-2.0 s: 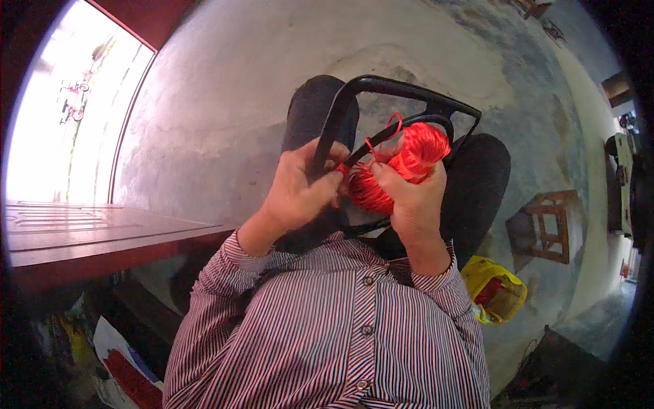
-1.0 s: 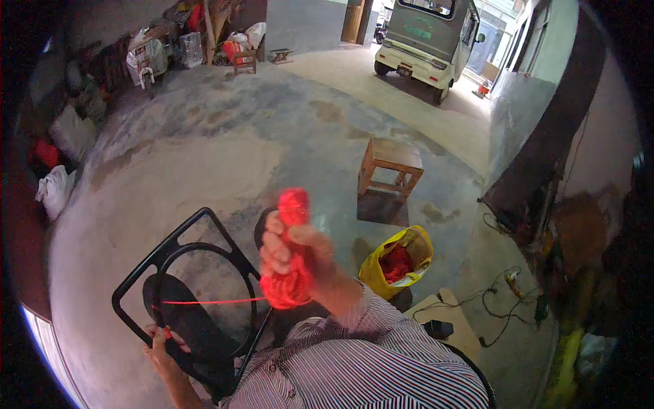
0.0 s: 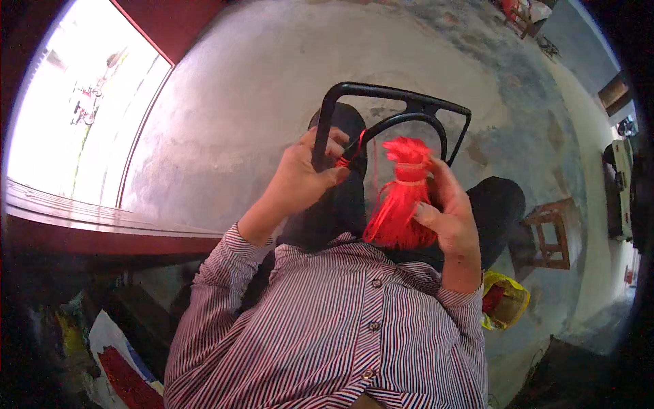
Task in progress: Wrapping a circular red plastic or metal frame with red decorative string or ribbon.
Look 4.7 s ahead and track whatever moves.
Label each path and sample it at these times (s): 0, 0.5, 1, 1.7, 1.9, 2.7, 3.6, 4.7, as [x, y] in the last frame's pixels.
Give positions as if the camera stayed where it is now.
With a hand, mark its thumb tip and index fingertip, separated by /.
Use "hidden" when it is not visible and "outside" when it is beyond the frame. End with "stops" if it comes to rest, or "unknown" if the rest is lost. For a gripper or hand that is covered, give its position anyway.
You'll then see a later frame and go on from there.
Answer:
black frame with inner ring: [388, 158] [388, 154] [394, 153] [399, 153] [400, 143] [375, 150] [422, 157] [370, 147]
bundle of red string: [405, 196] [388, 180] [385, 163] [387, 163] [374, 159] [507, 181] [373, 166] [521, 220]
left hand: [345, 173]/[338, 161] [349, 162]/[346, 160] [342, 156]/[349, 161] [340, 171]/[348, 162] [356, 166]/[358, 151] [319, 138]/[322, 139] [361, 191]/[376, 142] [326, 150]/[324, 138]
right hand: [418, 205]/[416, 156] [398, 176]/[393, 148] [370, 163]/[375, 153] [370, 166]/[376, 160] [356, 178]/[363, 164] [530, 180]/[524, 162] [394, 144]/[376, 141] [549, 195]/[522, 194]

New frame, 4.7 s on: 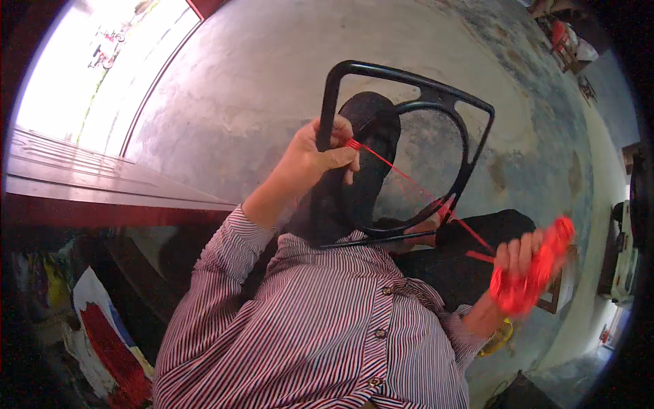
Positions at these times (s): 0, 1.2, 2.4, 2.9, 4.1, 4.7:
black frame with inner ring: [404, 155] [443, 174] [428, 158] [466, 205] [426, 168] [463, 199]
bundle of red string: [531, 271] [438, 180] [414, 180] [432, 190] [428, 174] [440, 163]
left hand: [355, 148]/[355, 133] [390, 186]/[401, 160] [383, 169]/[392, 138] [408, 218]/[437, 183] [392, 182]/[423, 142] [406, 212]/[438, 168]
right hand: [563, 255]/[540, 247] [472, 165]/[458, 152] [436, 171]/[437, 140] [462, 150]/[444, 141] [433, 168]/[437, 146] [468, 158]/[454, 145]

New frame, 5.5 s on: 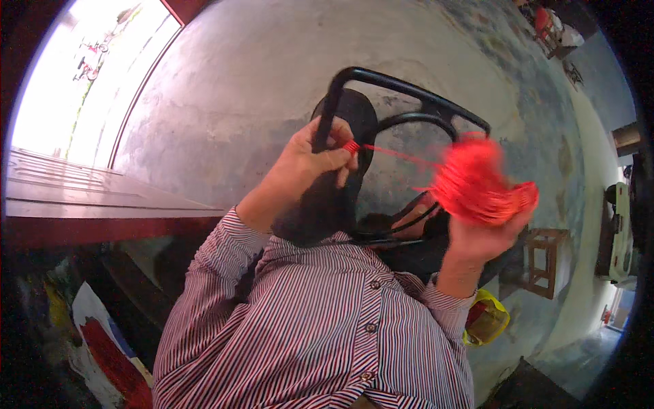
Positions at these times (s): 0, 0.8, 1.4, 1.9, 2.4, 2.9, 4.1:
black frame with inner ring: [399, 155] [435, 172] [413, 164] [403, 158] [412, 158] [448, 191] [409, 155]
bundle of red string: [480, 186] [393, 167] [422, 188] [434, 198] [397, 179] [413, 182] [454, 180]
left hand: [351, 155]/[352, 140] [368, 197]/[396, 144] [361, 161]/[366, 122] [353, 156]/[356, 138] [355, 169]/[377, 118] [385, 213]/[423, 157] [349, 138]/[364, 145]
right hand: [524, 219]/[504, 183] [449, 159]/[423, 144] [446, 194]/[435, 163] [474, 200]/[449, 171] [411, 169]/[418, 134] [441, 161]/[416, 138] [485, 173]/[474, 153]

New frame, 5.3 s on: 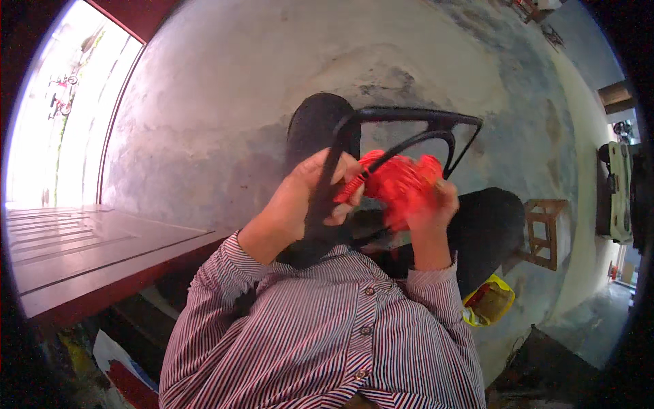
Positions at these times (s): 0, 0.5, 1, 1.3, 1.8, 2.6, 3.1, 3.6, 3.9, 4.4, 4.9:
black frame with inner ring: [388, 172] [355, 161] [385, 159] [416, 176] [373, 166] [371, 155] [426, 184] [368, 167] [381, 164] [333, 159] [377, 157]
bundle of red string: [404, 184] [459, 204] [359, 180] [355, 213] [417, 193] [378, 193] [383, 213] [445, 212] [398, 214] [464, 211] [355, 173]
left hand: [331, 150]/[355, 173] [315, 149]/[321, 142] [333, 151]/[353, 148] [328, 174]/[364, 164] [302, 136]/[338, 158] [325, 153]/[341, 153] [347, 187]/[390, 167] [323, 150]/[336, 151] [344, 165]/[348, 161] [291, 144]/[294, 133] [312, 149]/[334, 150]
right hand: [441, 177]/[417, 159] [494, 177]/[472, 158] [371, 167]/[381, 141] [402, 171]/[361, 146] [463, 174]/[440, 150] [396, 179]/[396, 148] [405, 166]/[371, 150] [481, 183]/[453, 155] [434, 178]/[390, 164] [505, 180]/[475, 156] [361, 163]/[370, 136]

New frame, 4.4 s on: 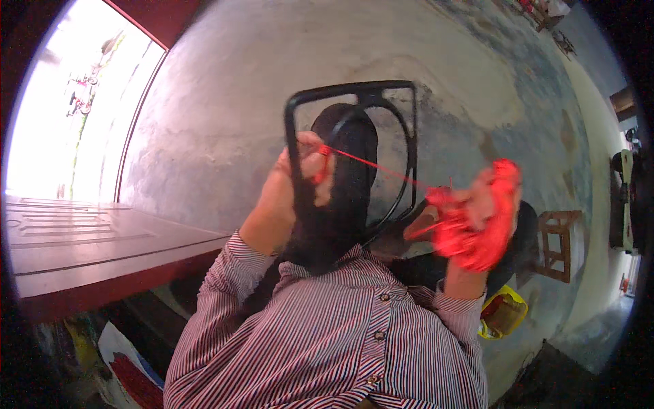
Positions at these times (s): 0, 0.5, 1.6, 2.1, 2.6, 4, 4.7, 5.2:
black frame with inner ring: [358, 169] [399, 168] [378, 169] [380, 176] [381, 181] [445, 210] [368, 173] [358, 170]
bundle of red string: [480, 222] [379, 182] [467, 242] [463, 234] [461, 238] [403, 233] [469, 243] [452, 221]
left hand: [319, 152]/[321, 142] [338, 158]/[359, 160] [345, 173]/[345, 153] [339, 149]/[351, 174] [335, 155]/[348, 186] [384, 179]/[404, 184] [331, 170]/[330, 151] [323, 168]/[321, 152]
right hand: [520, 192]/[492, 168] [384, 173]/[393, 147] [520, 214]/[475, 202] [499, 194]/[469, 189] [494, 197]/[466, 190] [436, 189]/[386, 174] [520, 206]/[482, 199] [477, 179]/[454, 179]

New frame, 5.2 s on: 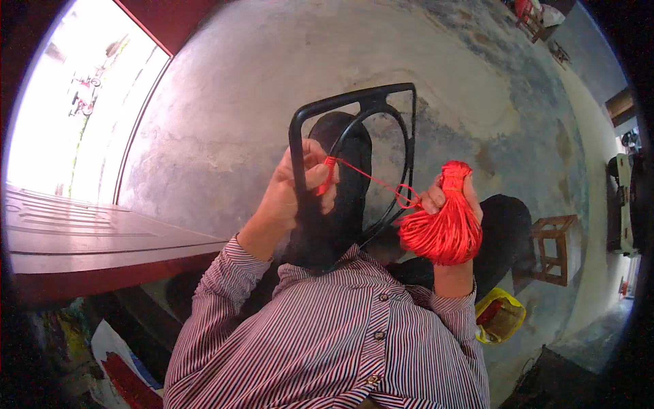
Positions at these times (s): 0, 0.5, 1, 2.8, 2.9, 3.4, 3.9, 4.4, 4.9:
black frame with inner ring: [358, 169] [383, 169] [438, 198] [398, 168] [409, 175] [398, 178] [357, 168] [354, 168] [403, 170]
bundle of red string: [448, 220] [385, 201] [396, 214] [390, 189] [381, 202] [438, 195] [524, 265] [493, 231] [381, 189]
left hand: [324, 166]/[322, 152] [339, 162]/[360, 170] [370, 180]/[394, 182] [361, 160]/[379, 167] [351, 170]/[377, 171] [342, 157]/[369, 173] [325, 158]/[324, 140] [319, 161]/[319, 146] [354, 177]/[379, 176]
right hand: [471, 179]/[448, 178] [392, 188]/[392, 155] [415, 176]/[384, 160] [415, 164]/[411, 153] [426, 174]/[408, 164] [474, 179]/[456, 159] [562, 230]/[536, 232] [515, 200]/[495, 199] [389, 184]/[397, 159]

